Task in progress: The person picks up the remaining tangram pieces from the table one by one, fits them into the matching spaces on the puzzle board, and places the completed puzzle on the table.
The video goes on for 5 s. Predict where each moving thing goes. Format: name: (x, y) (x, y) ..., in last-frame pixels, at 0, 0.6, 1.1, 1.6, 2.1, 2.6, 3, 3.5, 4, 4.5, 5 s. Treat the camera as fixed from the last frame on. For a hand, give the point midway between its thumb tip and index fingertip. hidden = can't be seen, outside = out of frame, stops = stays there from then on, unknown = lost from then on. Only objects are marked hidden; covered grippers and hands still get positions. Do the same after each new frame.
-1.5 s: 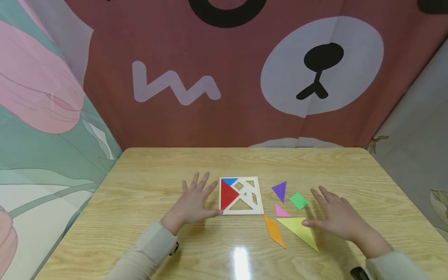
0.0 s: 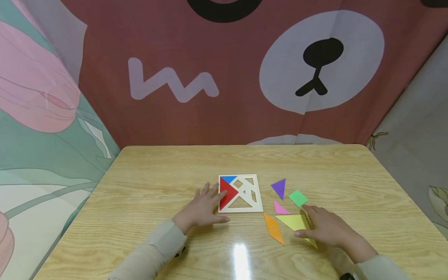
large yellow triangle piece: (298, 225) (298, 225) (298, 225) (298, 225) (297, 224) (298, 224) (299, 221) (299, 223) (296, 214) (282, 209) (276, 208)
right hand: (300, 220) (301, 226) (303, 226) (303, 226) (304, 226) (303, 227) (305, 222) (308, 218) (304, 208) (289, 202) (283, 200)

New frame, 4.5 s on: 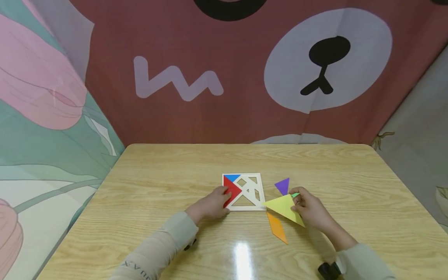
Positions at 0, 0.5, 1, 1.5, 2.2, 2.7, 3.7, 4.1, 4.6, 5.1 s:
large yellow triangle piece: (286, 208) (280, 207) (275, 204) (269, 203) (264, 201) (260, 201) (255, 202) (253, 202) (251, 202) (249, 202)
right hand: (293, 201) (287, 199) (281, 197) (276, 196) (269, 194) (266, 194) (260, 195) (259, 194) (257, 194) (255, 194)

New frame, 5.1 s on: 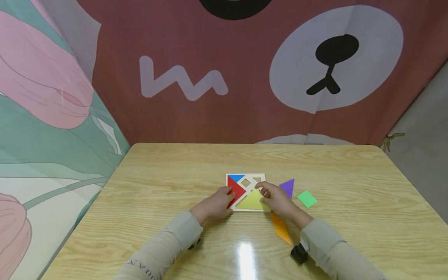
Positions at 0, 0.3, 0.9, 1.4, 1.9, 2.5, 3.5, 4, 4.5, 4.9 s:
right hand: (259, 195) (258, 195) (254, 195) (253, 195) (251, 194) (250, 194) (249, 197) (249, 200) (251, 201) (255, 206)

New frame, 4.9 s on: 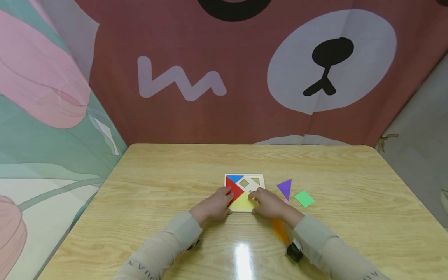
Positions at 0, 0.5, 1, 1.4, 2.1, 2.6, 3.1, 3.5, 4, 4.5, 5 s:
right hand: (252, 206) (255, 209) (260, 210) (264, 211) (270, 219) (275, 224) (277, 227) (278, 227) (276, 225) (279, 224) (282, 221)

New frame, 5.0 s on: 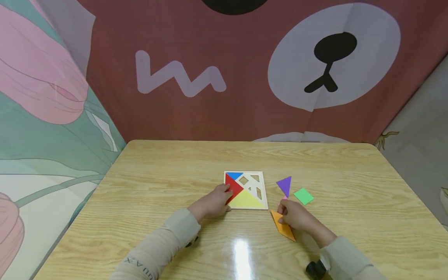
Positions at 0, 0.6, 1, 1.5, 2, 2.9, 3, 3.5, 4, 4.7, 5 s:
orange parallelogram piece: (283, 226) (282, 221) (281, 219) (279, 214) (276, 206) (272, 201) (272, 200) (270, 198) (267, 195) (264, 192) (263, 191)
right hand: (282, 219) (279, 212) (278, 208) (275, 202) (274, 194) (271, 189) (271, 189) (270, 187) (268, 185) (265, 182) (264, 181)

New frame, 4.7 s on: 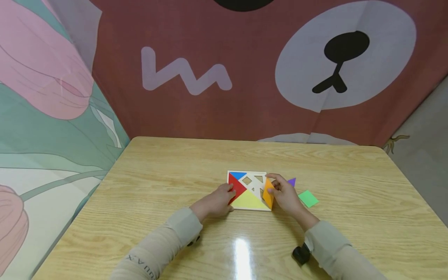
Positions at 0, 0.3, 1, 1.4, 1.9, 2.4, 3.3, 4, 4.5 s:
right hand: (269, 183) (268, 183) (265, 182) (265, 183) (262, 184) (261, 185) (260, 186) stops

